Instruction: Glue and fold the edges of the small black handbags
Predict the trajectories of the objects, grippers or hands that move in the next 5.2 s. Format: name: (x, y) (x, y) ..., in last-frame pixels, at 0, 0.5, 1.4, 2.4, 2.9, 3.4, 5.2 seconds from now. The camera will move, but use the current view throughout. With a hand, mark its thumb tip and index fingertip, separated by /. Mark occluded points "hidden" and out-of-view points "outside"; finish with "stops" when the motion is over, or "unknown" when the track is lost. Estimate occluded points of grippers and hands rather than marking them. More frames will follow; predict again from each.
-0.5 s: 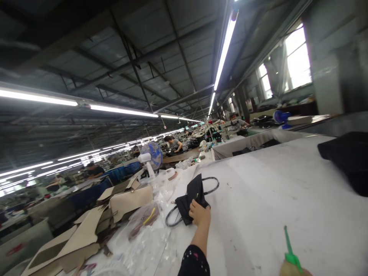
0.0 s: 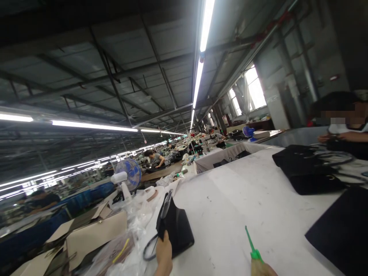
glue bottle with green nozzle: hidden outside (261, 272) hidden hidden hidden hidden
black handbag with wrapped handles: (182, 247) outside outside outside outside outside outside

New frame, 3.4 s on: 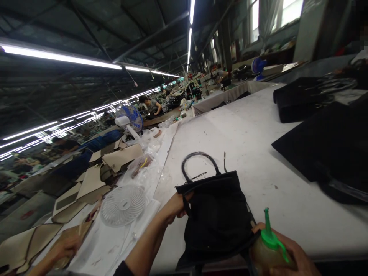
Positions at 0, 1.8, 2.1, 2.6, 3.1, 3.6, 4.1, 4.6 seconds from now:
glue bottle with green nozzle: (269, 255) (257, 246) (266, 246) (269, 227) (245, 225) (247, 213) (238, 229) (246, 238)
black handbag with wrapped handles: (217, 219) (210, 212) (207, 209) (206, 198) (212, 200) (218, 208) (217, 197) (216, 187)
left hand: (196, 191)/(187, 206) (209, 190)/(211, 188) (204, 184)/(209, 181) (194, 190)/(196, 191) (195, 183)/(197, 184) (210, 189)/(213, 189) unknown
right hand: (272, 265)/(255, 227) (260, 258)/(241, 219) (273, 263)/(247, 213) (271, 226)/(256, 213) (246, 221)/(232, 213) (247, 207)/(235, 212) (240, 228)/(221, 219) (260, 252)/(230, 208)

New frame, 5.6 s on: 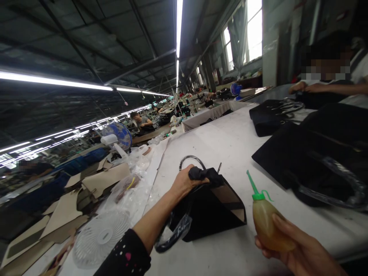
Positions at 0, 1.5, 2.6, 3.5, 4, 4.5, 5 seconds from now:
glue bottle with green nozzle: (270, 223) (281, 220) (307, 224) (272, 209) (262, 200) (263, 198) (261, 197)
black handbag with wrapped handles: (208, 207) (212, 213) (211, 219) (217, 250) stops
left hand: (206, 180)/(196, 177) (209, 185)/(215, 175) (212, 183)/(213, 185) (218, 202)/(219, 202) stops
right hand: (269, 215)/(256, 213) (290, 221)/(275, 206) (316, 217)/(299, 209) (267, 209)/(269, 200) (259, 203)/(256, 195) (261, 204)/(257, 197) (258, 200)/(254, 195)

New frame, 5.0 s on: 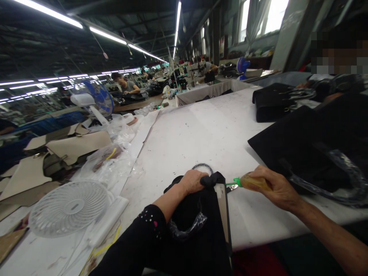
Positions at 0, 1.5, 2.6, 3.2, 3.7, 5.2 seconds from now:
glue bottle with green nozzle: (255, 182) (256, 183) (264, 207) (265, 213) (271, 233) (277, 254)
right hand: (252, 186)/(248, 180) (253, 186)/(251, 182) (262, 209)/(260, 202) (266, 217)/(264, 209) (272, 234)/(268, 226) (277, 261)/(272, 250)

